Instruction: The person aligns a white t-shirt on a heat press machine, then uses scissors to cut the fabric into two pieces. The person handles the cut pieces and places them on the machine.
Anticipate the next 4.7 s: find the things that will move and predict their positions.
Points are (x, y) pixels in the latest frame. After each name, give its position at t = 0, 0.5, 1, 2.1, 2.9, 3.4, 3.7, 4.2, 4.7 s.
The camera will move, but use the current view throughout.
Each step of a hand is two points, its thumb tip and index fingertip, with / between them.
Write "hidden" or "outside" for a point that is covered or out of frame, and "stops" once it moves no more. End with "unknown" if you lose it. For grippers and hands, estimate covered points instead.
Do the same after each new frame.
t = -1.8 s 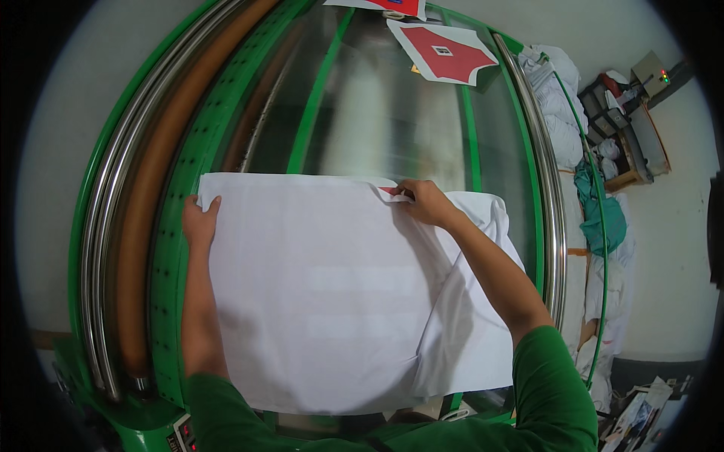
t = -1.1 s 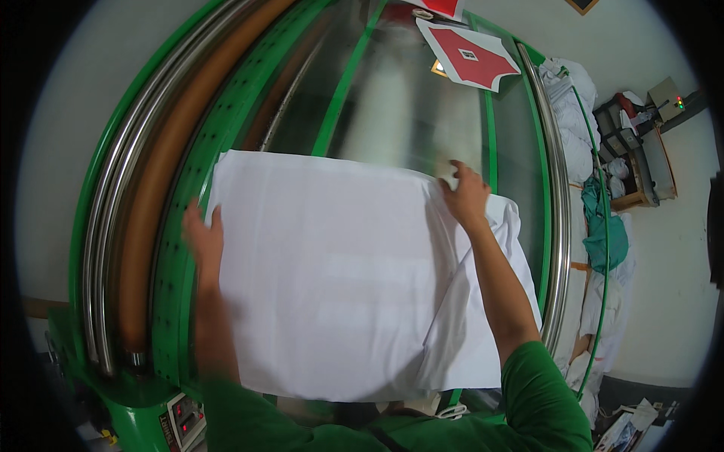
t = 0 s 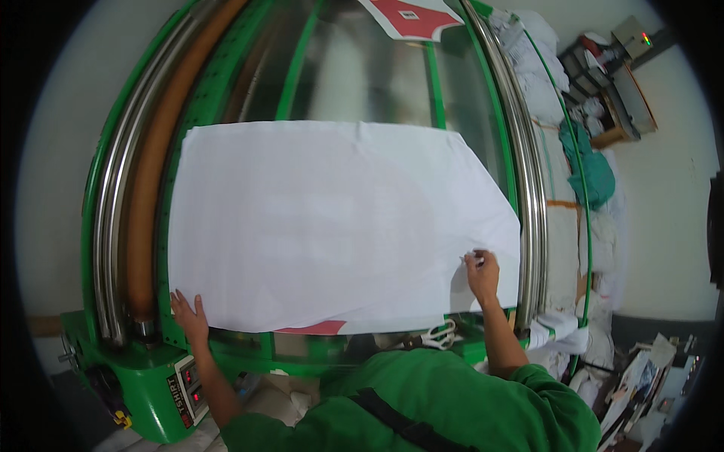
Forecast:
large white fabric sheet: (334, 224) (360, 229) (340, 228) (327, 233) (331, 234) (332, 237) (337, 238) (369, 242) (408, 237)
left hand: (195, 297)/(174, 291) (186, 301)/(170, 308) (177, 300)/(178, 302) (189, 305)/(183, 308) (180, 309)/(178, 311) (179, 315)/(178, 315) (182, 315)/(172, 313) (337, 297)/(306, 269) (492, 323)/(493, 295)
right hand: (468, 257)/(477, 253) (486, 294)/(493, 298) (459, 292)/(485, 284) (439, 303)/(448, 296) (449, 305)/(451, 304) (450, 312)/(453, 308) (448, 316)/(450, 304) (522, 232)/(523, 226) (489, 226)/(495, 218)

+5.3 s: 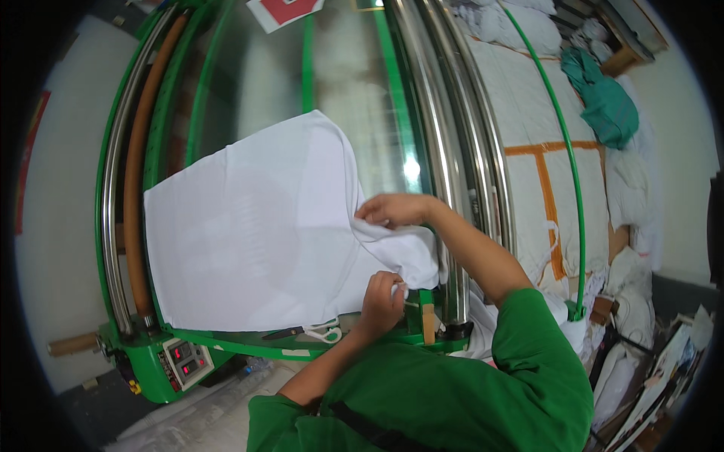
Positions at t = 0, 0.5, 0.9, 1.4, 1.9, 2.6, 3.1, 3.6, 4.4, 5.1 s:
large white fabric sheet: (271, 232) (265, 234) (260, 237) (262, 234) (260, 234) (265, 232) (301, 222) (302, 221) (309, 205) (287, 209)
left hand: (409, 288)/(402, 279) (405, 282)/(398, 273) (350, 302)/(336, 289) (364, 266)/(363, 256) (310, 259)/(318, 254) (405, 258)/(388, 244) (473, 255)/(469, 237) (473, 268)/(468, 238) (385, 331)/(384, 289) (250, 289)/(226, 269)
right hand: (370, 221)/(356, 223) (340, 178)/(347, 171) (333, 185)/(347, 179) (362, 214)/(382, 212) (373, 178)/(378, 183) (381, 102)/(380, 92) (457, 104)/(456, 75) (465, 125)/(466, 97) (482, 250)/(484, 249) (341, 336)/(327, 327)

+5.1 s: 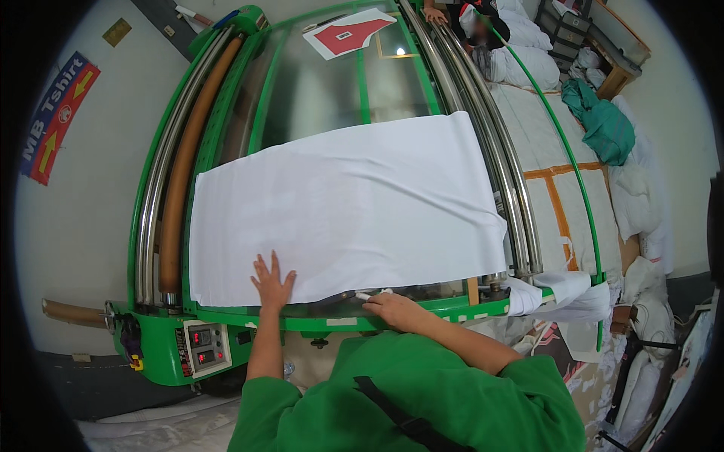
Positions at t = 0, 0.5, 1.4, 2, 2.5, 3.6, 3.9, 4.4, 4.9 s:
large white fabric sheet: (328, 215) (328, 215) (328, 215) (334, 224) (326, 224) (317, 224) (310, 225) (303, 227) (297, 231)
white-handled scissors: (358, 296) (366, 305) (388, 339) (377, 324) (375, 323) (370, 306) (369, 294) (368, 277) (363, 256)
right hand: (386, 310)/(373, 302) (399, 315)/(390, 306) (396, 357)/(403, 338) (378, 344)/(389, 324) (379, 341)/(389, 322) (372, 321)/(389, 306) (369, 310)/(386, 295) (370, 293)/(384, 279) (366, 271)/(381, 260)

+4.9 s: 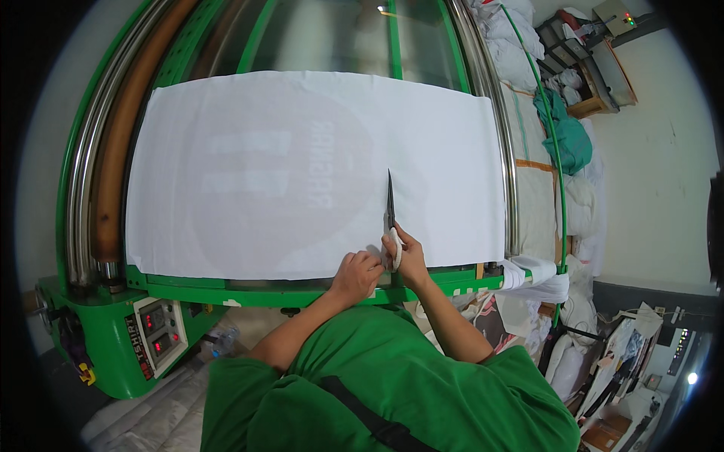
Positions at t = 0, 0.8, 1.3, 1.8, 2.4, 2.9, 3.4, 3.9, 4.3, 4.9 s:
large white fabric sheet: (271, 172) (266, 179) (259, 175) (258, 176) (260, 178) (255, 179) (269, 177) stops
small white fabric offcut: hidden hidden hidden hidden hidden (452, 167) (452, 167) (427, 173) (406, 103) (362, 37)
white-handled scissors: (391, 219) (394, 186) (391, 166) (391, 150) (390, 126) (388, 108) (428, 211) (395, 224) (374, 93) (410, 157)
left hand: (376, 276)/(379, 272) (379, 283)/(382, 279) (381, 279)/(383, 274) (381, 279)/(383, 275) (379, 280)/(382, 275) (380, 281)/(382, 276) (378, 178)/(380, 175) (382, 69)/(375, 66) (360, 8)/(353, 5) (317, 95)/(304, 74)
right hand: (384, 235)/(390, 222) (386, 198)/(390, 194) (384, 174)/(386, 173) (383, 156)/(386, 158) (385, 128)/(384, 143) (379, 112)/(381, 123) (400, 237)/(424, 223) (394, 247)/(405, 232) (358, 117)/(372, 111) (388, 179)/(401, 171)

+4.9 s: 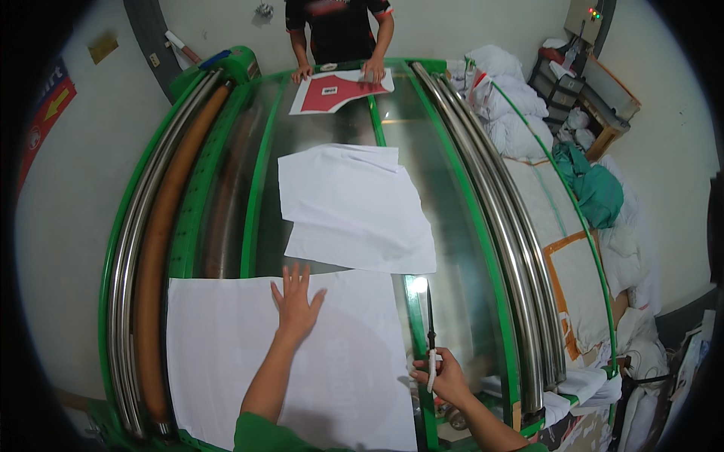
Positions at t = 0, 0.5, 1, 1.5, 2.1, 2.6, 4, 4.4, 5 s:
white-handled scissors: (432, 341) (453, 421) (475, 430) (471, 426) (479, 419) (478, 423) stops
left hand: (325, 294)/(306, 269) (398, 440)/(389, 415) outside/(336, 432) (342, 439)/(309, 423) (372, 412)/(334, 397) (359, 427)/(323, 420) unknown
right hand: (411, 374)/(427, 354) (431, 424)/(447, 402) (461, 432)/(486, 414) (471, 420)/(482, 406) (468, 426)/(474, 406) (469, 426)/(474, 408) (470, 422)/(476, 407) (472, 422)/(475, 407) (472, 429)/(477, 409)

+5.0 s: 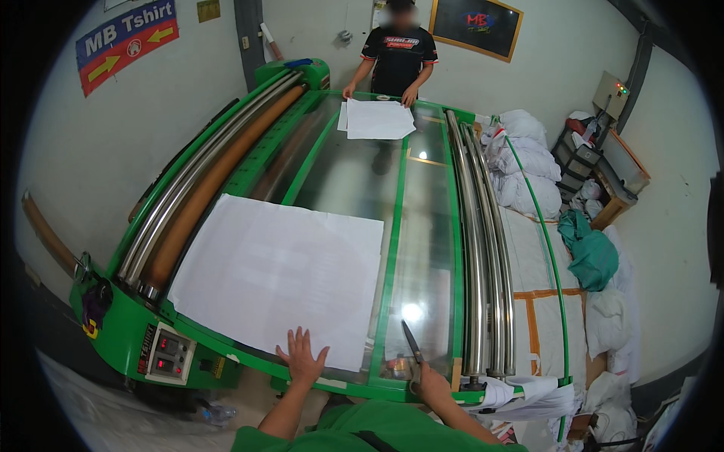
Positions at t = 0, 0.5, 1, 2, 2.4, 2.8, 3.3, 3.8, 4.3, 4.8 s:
long crumpled white cloth: (523, 394) (523, 394) (523, 394) (516, 392) (591, 390) (607, 295) (487, 110) (422, 160) stops
left hand: (327, 349)/(306, 333) (356, 365)/(353, 342) (361, 355)/(366, 328) (432, 372)/(427, 336) (522, 393)/(536, 373) (465, 392)/(470, 385) (282, 360)/(261, 341) (288, 368)/(260, 347) (284, 357)/(258, 335) (277, 351)/(247, 332)
right hand: (415, 385)/(424, 366) (419, 389)/(430, 369) (409, 388)/(426, 373) (482, 405)/(490, 398) (597, 396)/(600, 358) (674, 215)/(664, 188) (502, 61)/(513, 55) (416, 220)/(428, 219) (389, 293)/(409, 277) (343, 348)/(351, 318)

